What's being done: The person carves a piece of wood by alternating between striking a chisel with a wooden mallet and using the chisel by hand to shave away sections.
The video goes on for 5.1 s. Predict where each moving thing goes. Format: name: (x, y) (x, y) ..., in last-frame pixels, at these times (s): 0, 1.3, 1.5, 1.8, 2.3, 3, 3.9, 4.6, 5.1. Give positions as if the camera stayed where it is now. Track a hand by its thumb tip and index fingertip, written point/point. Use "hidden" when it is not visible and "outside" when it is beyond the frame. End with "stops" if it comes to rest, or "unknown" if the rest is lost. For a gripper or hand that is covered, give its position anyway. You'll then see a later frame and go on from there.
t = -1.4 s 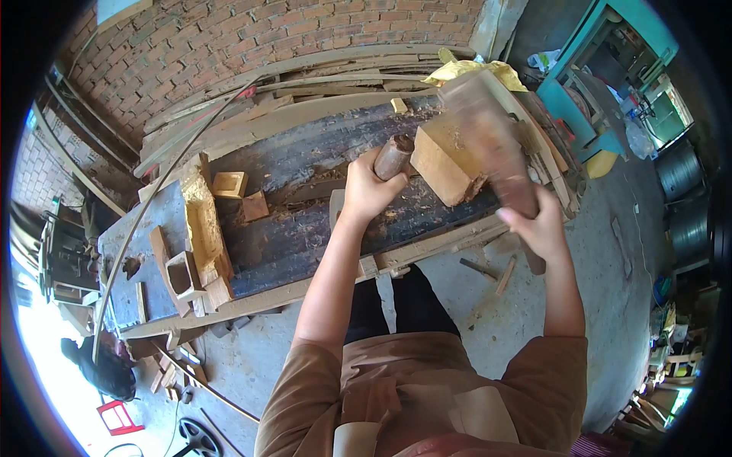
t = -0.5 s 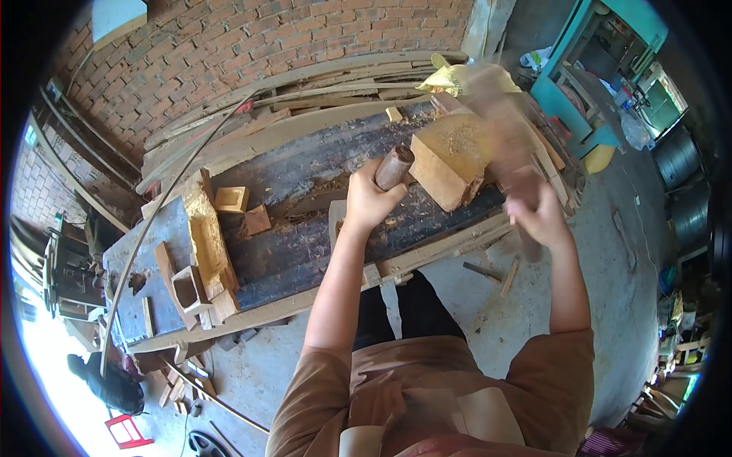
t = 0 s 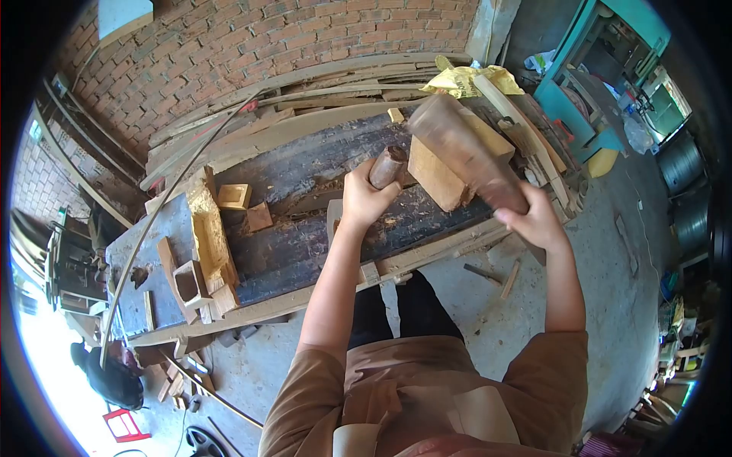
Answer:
long wooden mallet: (471, 160) (485, 134) stops
wooden-handled chisel: (381, 176) (375, 187) (381, 191) (380, 195) (402, 222) (360, 202) (383, 185) (383, 195) (366, 196)
flat wood piece with a carved hollow: (334, 219) (334, 219) (344, 234) (341, 232) hidden hidden (340, 229) stops
left hand: (397, 183)/(389, 173) (395, 212)/(372, 182) (372, 244)/(329, 209) (362, 241)/(321, 220) unknown
right hand: (499, 210)/(499, 189) (376, 134)/(367, 156) (389, 138)/(386, 163) (401, 141)/(406, 169) (455, 190)/(454, 210) (388, 152)/(396, 182) (420, 121)/(419, 146) (425, 135)/(421, 162) (387, 147)/(385, 174)

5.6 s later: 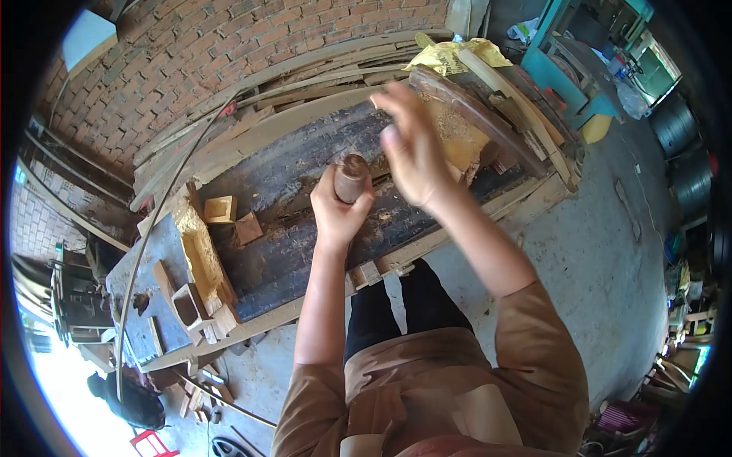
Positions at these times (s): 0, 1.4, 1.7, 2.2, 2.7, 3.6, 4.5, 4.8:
long wooden mallet: (480, 117) (448, 191) (550, 151) (454, 116) (464, 131) stops
wooden-handled chisel: (348, 187) (387, 192) (399, 211) (394, 227) (357, 220) (420, 211) (383, 211) (367, 209)
flat wood piece with a carved hollow: hidden (326, 243) (326, 243) (326, 243) (326, 243) (292, 216) (332, 237) (337, 238)
left hand: (368, 183)/(355, 175) (397, 203)/(384, 185) (413, 217)/(405, 198) (414, 238)/(409, 209) (385, 228)/(358, 204) (282, 225)/(298, 216) (340, 259)/(325, 245) (336, 259)/(327, 245)
right hand: (377, 127)/(379, 100) (475, 241)/(483, 214) (509, 186)/(522, 172) (466, 143)/(485, 119) (351, 210)/(347, 189) (495, 182)/(485, 193) (428, 173)/(427, 176) (391, 170)/(394, 176)

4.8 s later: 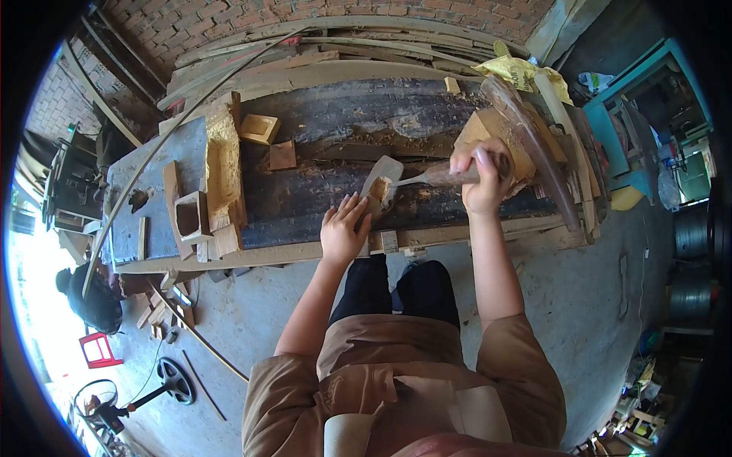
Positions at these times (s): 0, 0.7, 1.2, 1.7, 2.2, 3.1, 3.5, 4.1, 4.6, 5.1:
long wooden mallet: (534, 145) (534, 145) (534, 145) (534, 145) (534, 145) (535, 129) (533, 116) (598, 184) (540, 185) (595, 162)
wooden-handled chisel: (439, 176) (444, 161) (461, 171) (444, 175) (438, 169) (433, 142) (442, 143) (443, 144) (454, 156) (453, 158)
flat wood piece with a carved hollow: (376, 195) (380, 196) (382, 195) (382, 193) (382, 194) (409, 194) stops
left hand: (367, 216)/(363, 199) (369, 216)/(367, 200) (368, 215)/(366, 199) (368, 216)/(365, 199) (369, 217)/(365, 198) (458, 153)/(447, 149) (461, 150)/(453, 144) (457, 157)/(456, 148) (465, 164)/(462, 155) (464, 167)/(459, 156)
right hand: (478, 149)/(476, 156) (480, 127)/(476, 133) (508, 139)/(504, 150) (477, 144)/(479, 150) (457, 134)/(464, 140) (522, 136)/(547, 134) (526, 144)/(546, 141) (544, 210)/(554, 196) (546, 225)/(558, 201) (575, 190)/(577, 174)

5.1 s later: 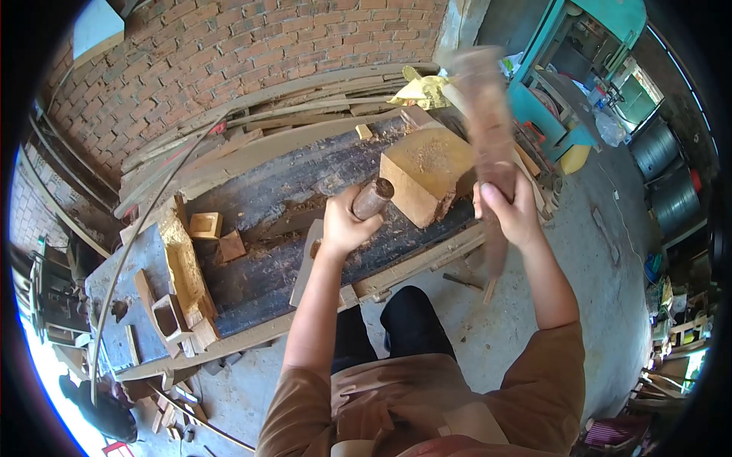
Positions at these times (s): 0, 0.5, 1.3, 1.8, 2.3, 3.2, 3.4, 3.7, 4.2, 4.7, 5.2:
long wooden mallet: (492, 154) (498, 170) (420, 195) (430, 178) (428, 139) (440, 151) stops
wooden-handled chisel: (365, 207) (365, 201) (351, 194) (341, 189) (344, 190) (334, 202) (335, 206) (337, 209) (366, 230) (355, 228) (339, 220)
left hand: (377, 211)/(370, 202) (377, 210)/(370, 198) (366, 197)/(356, 191) (357, 193)/(346, 187) (362, 195)/(351, 187) (331, 263)/(288, 236) stops
right hand: (479, 191)/(479, 174) (464, 200)/(465, 189) (431, 232)/(439, 210) (444, 222)/(451, 193) (426, 158)/(441, 141) (347, 147)/(336, 152) (353, 154)/(349, 151) (365, 160)/(360, 152) (421, 199)/(414, 197) (403, 176)/(400, 189) (366, 159)/(369, 178)

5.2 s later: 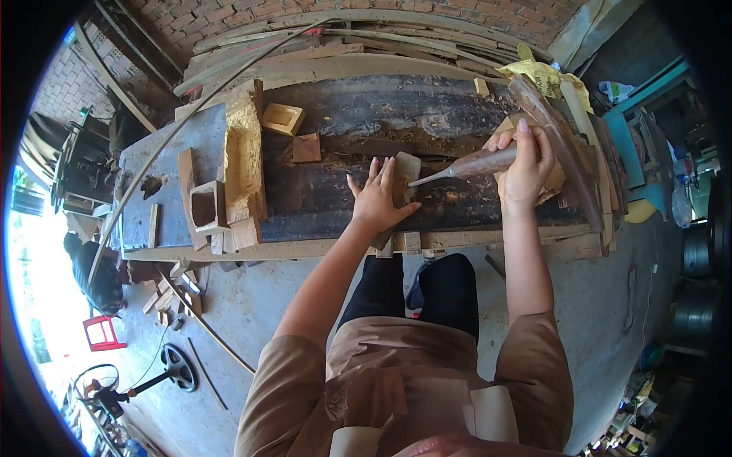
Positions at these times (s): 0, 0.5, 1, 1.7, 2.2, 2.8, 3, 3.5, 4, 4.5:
long wooden mallet: (560, 143) (560, 143) (560, 143) (556, 134) (602, 155) (587, 166) (592, 166) (580, 165) (628, 170) (553, 171)
wooden-handled chisel: (467, 167) (456, 163) (454, 149) (455, 134) (476, 142) (470, 142) (473, 143) (466, 142) stops
flat wood piece with a carved hollow: (400, 193) (402, 193) (410, 168) stops
right hand: (523, 120)/(515, 139) (492, 108)/(491, 123) (463, 102)/(462, 97) (553, 147)/(577, 139) (583, 196)/(585, 181) (587, 228)/(604, 210) (582, 223)/(598, 203) (581, 226)/(598, 206) (585, 211)/(604, 192) (564, 226)/(582, 200)

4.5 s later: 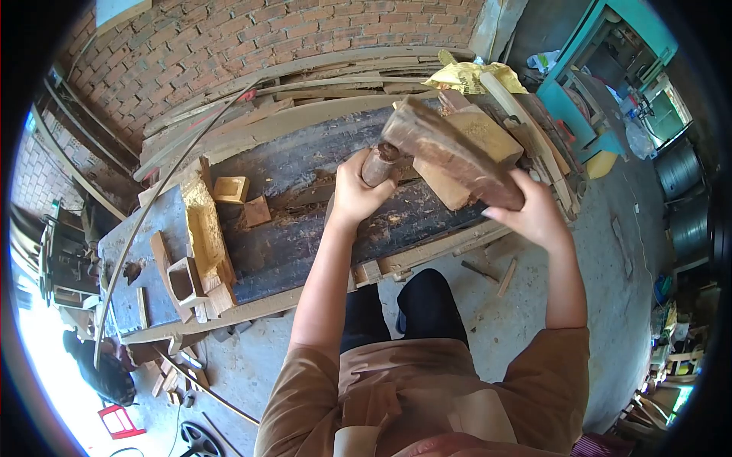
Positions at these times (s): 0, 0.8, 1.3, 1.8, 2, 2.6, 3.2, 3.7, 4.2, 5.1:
long wooden mallet: (464, 166) (477, 122) (485, 133) (485, 133) (485, 133) (485, 133) (485, 133) (485, 133) (485, 133) (476, 122)
wooden-handled chisel: (374, 171) (372, 171) (366, 177) (364, 192) (375, 195) (400, 208) (407, 212) (354, 194) (339, 193) (373, 175)
flat wood piece with a carved hollow: (329, 208) (329, 208) (329, 208) (340, 228) (341, 229) (339, 228) (339, 227) (337, 228) (328, 226) (328, 226)
left hand: (390, 180)/(386, 169) (389, 174)/(381, 167) (386, 191)/(366, 161) (361, 237)/(323, 207) (358, 237)/(323, 207) (357, 237)/(322, 208) (361, 235)/(324, 207) (356, 233)/(323, 208) (368, 218)/(331, 177) (390, 180)/(378, 172)
right hand: (492, 211)/(503, 180) (476, 130)/(495, 109) (350, 146)/(351, 148) (360, 163)/(366, 162) (385, 167)/(388, 167) (438, 184)/(445, 190) (453, 184)/(451, 190) (352, 154)/(369, 158) (326, 158)/(338, 157) (474, 141)/(494, 129)

